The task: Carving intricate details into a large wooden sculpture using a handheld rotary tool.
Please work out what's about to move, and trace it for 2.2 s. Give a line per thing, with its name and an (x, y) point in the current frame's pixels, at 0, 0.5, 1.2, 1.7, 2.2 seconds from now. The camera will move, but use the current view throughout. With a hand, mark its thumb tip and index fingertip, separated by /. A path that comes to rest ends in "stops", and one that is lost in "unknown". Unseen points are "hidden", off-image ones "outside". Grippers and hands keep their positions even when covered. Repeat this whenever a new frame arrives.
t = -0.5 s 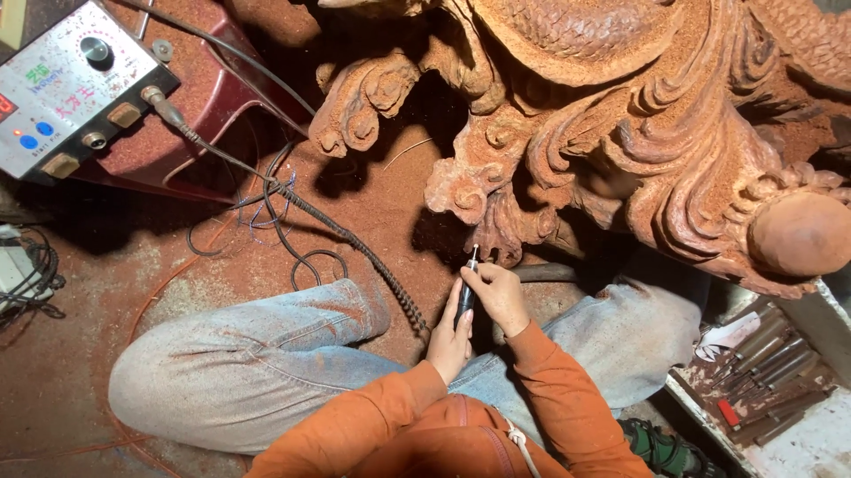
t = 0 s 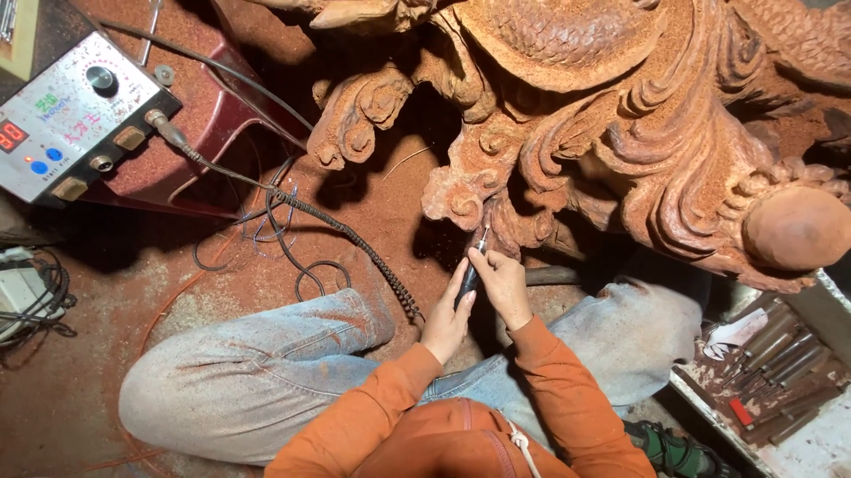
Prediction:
left hand: (468, 291)/(464, 261) (470, 280)/(463, 248) (463, 310)/(464, 274) stops

